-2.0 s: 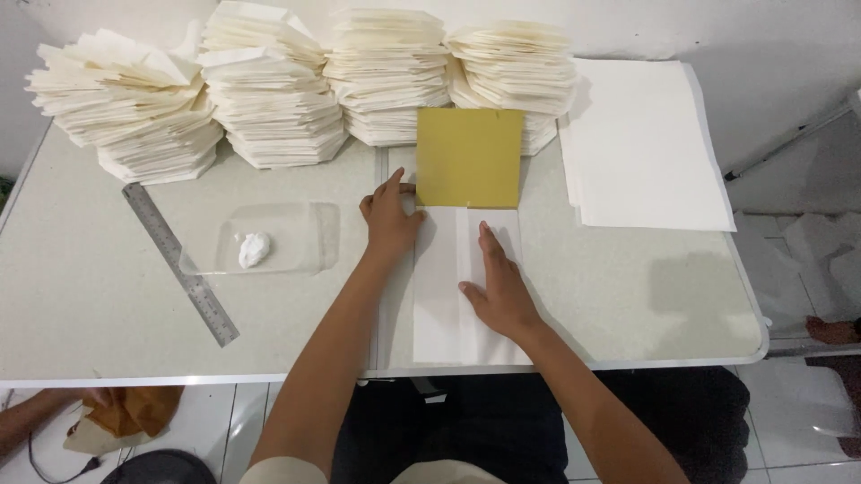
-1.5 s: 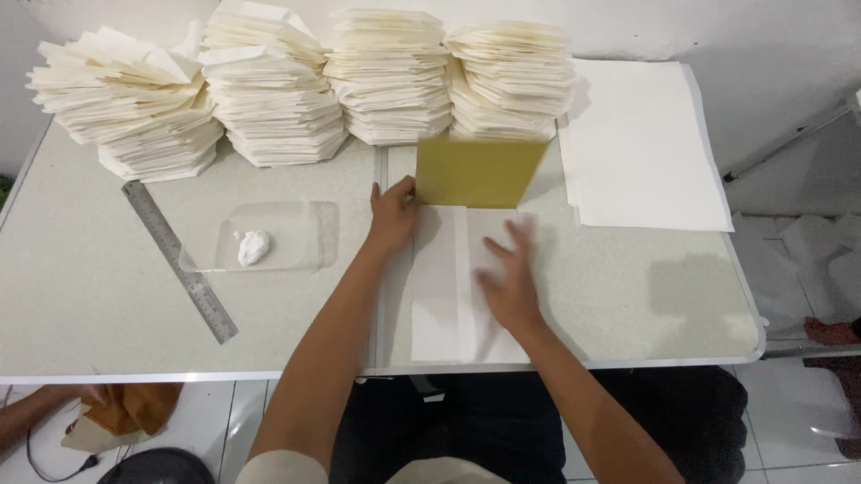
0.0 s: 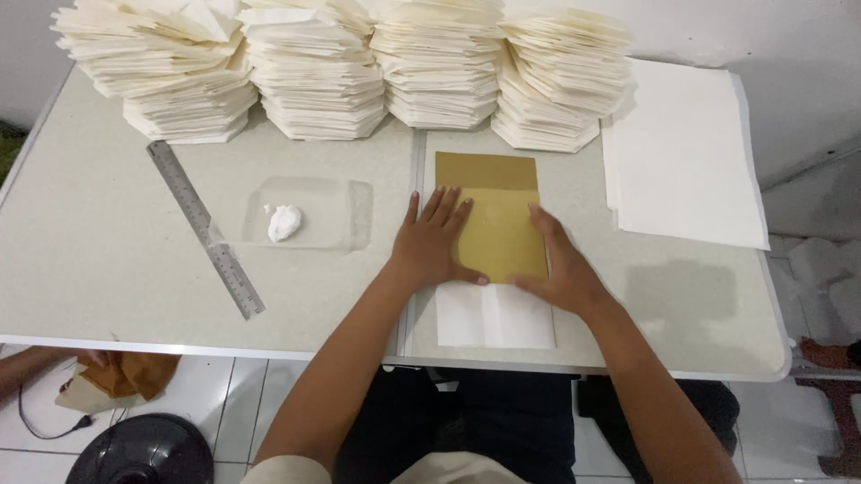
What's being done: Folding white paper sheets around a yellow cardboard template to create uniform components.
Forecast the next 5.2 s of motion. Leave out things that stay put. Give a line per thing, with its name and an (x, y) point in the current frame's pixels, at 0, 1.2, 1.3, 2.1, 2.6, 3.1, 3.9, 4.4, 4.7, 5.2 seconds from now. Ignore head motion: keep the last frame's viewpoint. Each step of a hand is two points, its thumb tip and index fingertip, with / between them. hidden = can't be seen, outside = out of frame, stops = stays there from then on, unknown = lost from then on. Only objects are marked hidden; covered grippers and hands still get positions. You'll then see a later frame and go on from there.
yellow cardboard template: (492, 218) (489, 218) (489, 217) (486, 200) (486, 199) (490, 199) (497, 195) stops
folded white paper sheet: (494, 309) (488, 308) (486, 300) (496, 273) (496, 270) (499, 274) (509, 269) (505, 266) (506, 266) (514, 269)
left hand: (490, 282)/(471, 202) (489, 278)/(470, 203) (490, 274)/(471, 205) (495, 247)/(496, 238) (492, 220)/(509, 210) (504, 223)/(509, 220) (492, 211)/(506, 219) (489, 198)/(501, 212) (502, 210)/(509, 224) (503, 220)/(494, 235)
right hand: (513, 281)/(537, 204) (523, 297)/(525, 251) (524, 289)/(529, 241) (520, 250)/(545, 202) (514, 246)/(542, 196) (514, 248)/(542, 198) (508, 216)/(531, 185) (510, 214)/(529, 185) (511, 218)/(529, 187) (525, 222)/(532, 191)

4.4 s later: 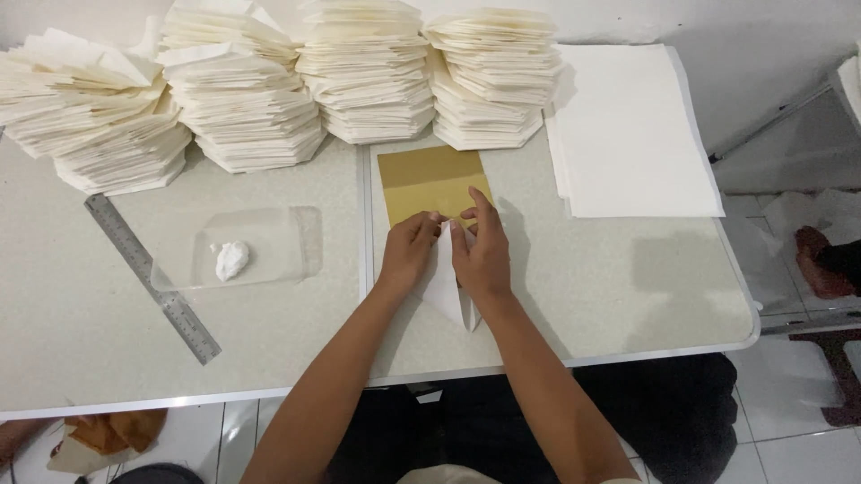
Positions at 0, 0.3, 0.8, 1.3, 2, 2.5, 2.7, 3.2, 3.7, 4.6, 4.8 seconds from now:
left hand: (434, 210)/(451, 222) (447, 220)/(458, 233) (452, 230)/(447, 245) (441, 227)/(433, 241) (435, 225)/(424, 233) (448, 224)/(416, 199) (446, 220)/(418, 196) (441, 224)/(428, 213) (434, 216)/(443, 221) (445, 218)/(447, 227) (445, 211)/(448, 228)

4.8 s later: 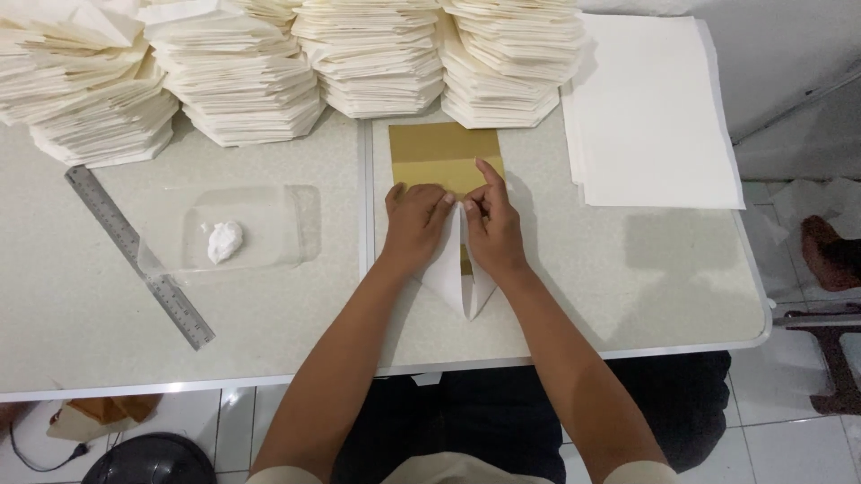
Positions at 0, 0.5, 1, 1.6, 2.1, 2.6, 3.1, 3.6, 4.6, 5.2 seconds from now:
left hand: (451, 194)/(454, 212) (450, 197)/(457, 212) (461, 198)/(466, 210) (460, 206)/(460, 212) (457, 205)/(452, 216) (457, 200)/(451, 209) (453, 202)/(440, 189) stops
right hand: (475, 201)/(481, 161) (465, 222)/(483, 167) (471, 205)/(479, 166) (482, 198)/(482, 166) (473, 206)/(474, 169) (472, 211)/(476, 174) (468, 270)/(490, 217) (467, 282)/(487, 221) (458, 213)/(479, 172) (470, 212)/(479, 175)

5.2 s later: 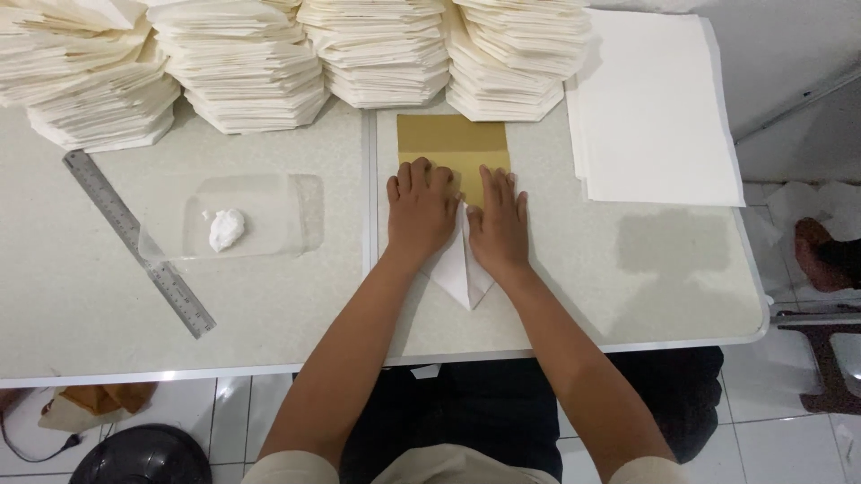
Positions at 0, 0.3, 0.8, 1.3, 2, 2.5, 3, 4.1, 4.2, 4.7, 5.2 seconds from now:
left hand: (453, 195)/(446, 183) (456, 197)/(448, 182) (456, 197)/(448, 180) (456, 195)/(446, 181) (464, 203)/(459, 199) (462, 202)/(459, 202) (460, 200)/(454, 202) (476, 204)/(470, 206) (476, 204)/(470, 206) (464, 202)/(456, 208) (444, 192)/(441, 178)
right hand: (474, 205)/(483, 168) (476, 227)/(490, 189) (469, 304)/(504, 225) (487, 243)/(533, 187) (487, 225)/(496, 208) (495, 227)/(506, 183) (500, 239)/(526, 187) (502, 231)/(516, 191) (502, 226)/(511, 187) (497, 237)/(497, 197) (482, 238)/(516, 176)

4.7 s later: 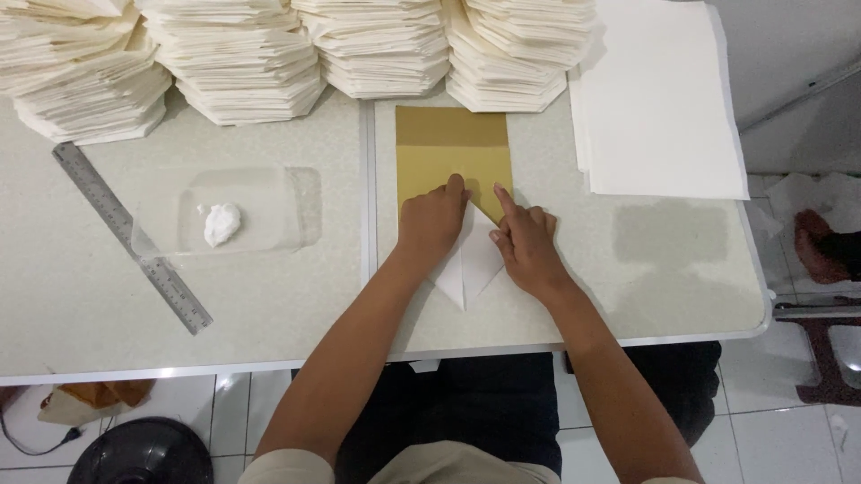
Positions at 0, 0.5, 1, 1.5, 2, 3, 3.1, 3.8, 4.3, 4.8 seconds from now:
left hand: (464, 196)/(455, 202) (444, 185)/(441, 170) (449, 185)/(442, 163) (448, 185)/(443, 162) (448, 184)/(442, 162) (442, 188)/(441, 161) (443, 192)/(441, 161) (430, 204)/(424, 174) (425, 229)/(420, 193) (426, 264)/(420, 205)
right hand: (497, 231)/(498, 190) (482, 232)/(517, 169) (471, 205)/(505, 153) (479, 272)/(521, 205) (459, 277)/(500, 197) (451, 255)/(483, 171) (447, 221)/(485, 149) (444, 187)/(481, 142) (449, 196)/(479, 141) (452, 199)/(479, 143)

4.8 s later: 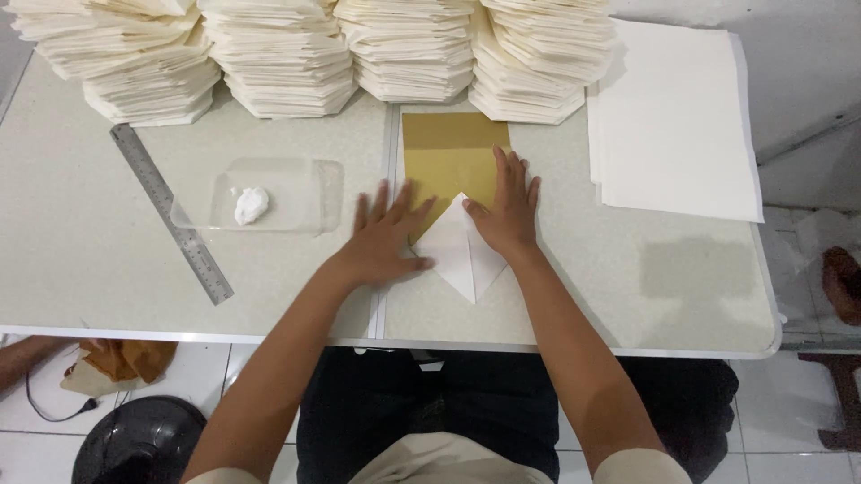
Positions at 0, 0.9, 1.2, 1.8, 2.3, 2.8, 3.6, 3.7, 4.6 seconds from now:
left hand: (437, 256)/(436, 201) (464, 238)/(469, 201) (465, 238)/(468, 201) (456, 236)/(451, 190) (458, 236)/(450, 192) (457, 236)/(448, 191) (443, 224)/(434, 219) (439, 224)/(431, 220) (430, 241)/(435, 235)
right hand: (467, 199)/(496, 147) (241, 247)/(242, 196) (243, 237)/(241, 181) (475, 236)/(476, 194) (463, 232)/(460, 194) (465, 231)/(464, 193) (486, 225)/(492, 167) (483, 229)/(486, 173) (484, 236)/(475, 190)

